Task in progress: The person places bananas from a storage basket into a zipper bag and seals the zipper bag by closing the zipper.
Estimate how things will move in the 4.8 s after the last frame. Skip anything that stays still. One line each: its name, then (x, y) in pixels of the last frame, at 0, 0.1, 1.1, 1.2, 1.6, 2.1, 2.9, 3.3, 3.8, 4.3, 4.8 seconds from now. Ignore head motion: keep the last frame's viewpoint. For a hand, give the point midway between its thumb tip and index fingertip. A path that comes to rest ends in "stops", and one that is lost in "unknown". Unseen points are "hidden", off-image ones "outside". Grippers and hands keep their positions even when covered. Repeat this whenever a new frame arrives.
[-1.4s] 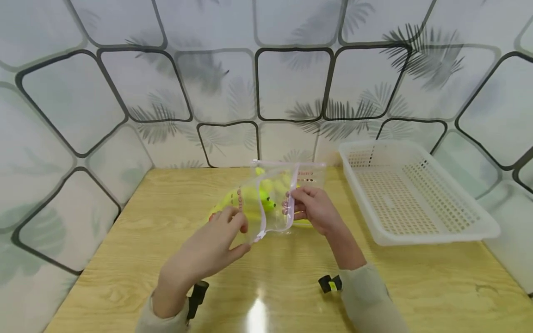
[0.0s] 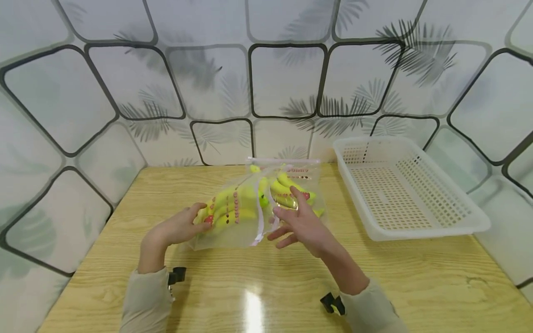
clear zipper bag of bananas: (236, 208) (236, 209) (237, 206) (237, 206) (239, 207) (241, 212) (275, 221) (282, 216) (283, 201) stops
left hand: (211, 214) (211, 213) (217, 206) (218, 206) (217, 213) (211, 217) (233, 208) (242, 184) (236, 182) (230, 168) (245, 177)
right hand: (281, 197) (278, 204) (285, 205) (289, 203) (280, 205) (286, 198) (313, 186) (327, 174) (339, 164) (339, 166) (332, 169)

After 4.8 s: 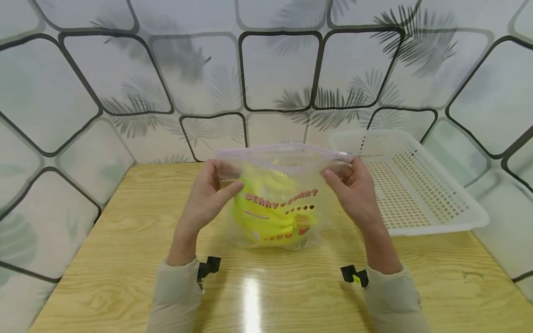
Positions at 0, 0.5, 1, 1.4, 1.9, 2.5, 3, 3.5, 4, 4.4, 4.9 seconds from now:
clear zipper bag of bananas: (277, 200) (274, 203) (271, 200) (270, 203) (271, 205) (272, 205) (275, 208) (276, 208) (270, 208) stops
left hand: (236, 176) (233, 181) (221, 169) (216, 166) (214, 169) (217, 171) (217, 171) (228, 165) (321, 182) (321, 186) (312, 181)
right hand: (328, 167) (314, 182) (329, 170) (335, 167) (333, 165) (337, 167) (340, 167) (340, 168) (329, 182) (321, 187) (323, 184)

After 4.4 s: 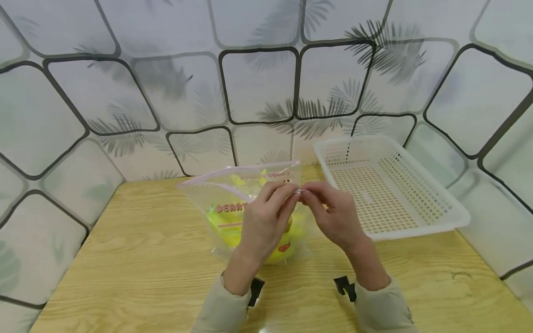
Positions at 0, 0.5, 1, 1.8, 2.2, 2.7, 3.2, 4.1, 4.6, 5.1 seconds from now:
clear zipper bag of bananas: (247, 218) (247, 219) (245, 219) (246, 221) (247, 221) (250, 223) (252, 223) stops
left hand: (299, 192) (290, 189) (290, 194) (291, 194) (286, 193) (279, 190) (274, 188) (261, 185) (256, 183) (249, 183)
right hand: (299, 194) (302, 191) (297, 196) (298, 194) (303, 192) (306, 189) (308, 188) (312, 186) stops

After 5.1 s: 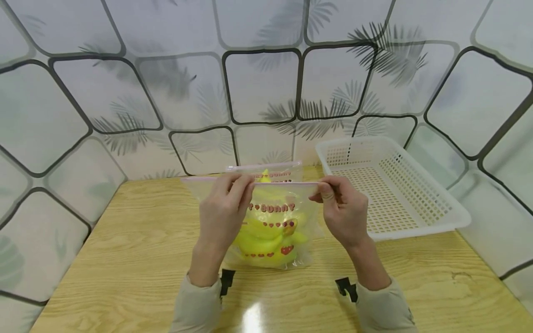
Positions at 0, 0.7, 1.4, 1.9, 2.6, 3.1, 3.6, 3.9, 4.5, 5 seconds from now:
clear zipper bag of bananas: (260, 222) (262, 223) (257, 224) (258, 224) (260, 223) (263, 221) (265, 217) (267, 219) (259, 207) (241, 186)
left hand: (253, 181) (241, 185) (224, 183) (215, 181) (202, 178) (199, 178) (226, 211) (233, 215) (226, 203) (208, 187)
right hand: (317, 184) (317, 185) (314, 186) (316, 188) (321, 184) (326, 181) (320, 180) (299, 229) (284, 222) (277, 208)

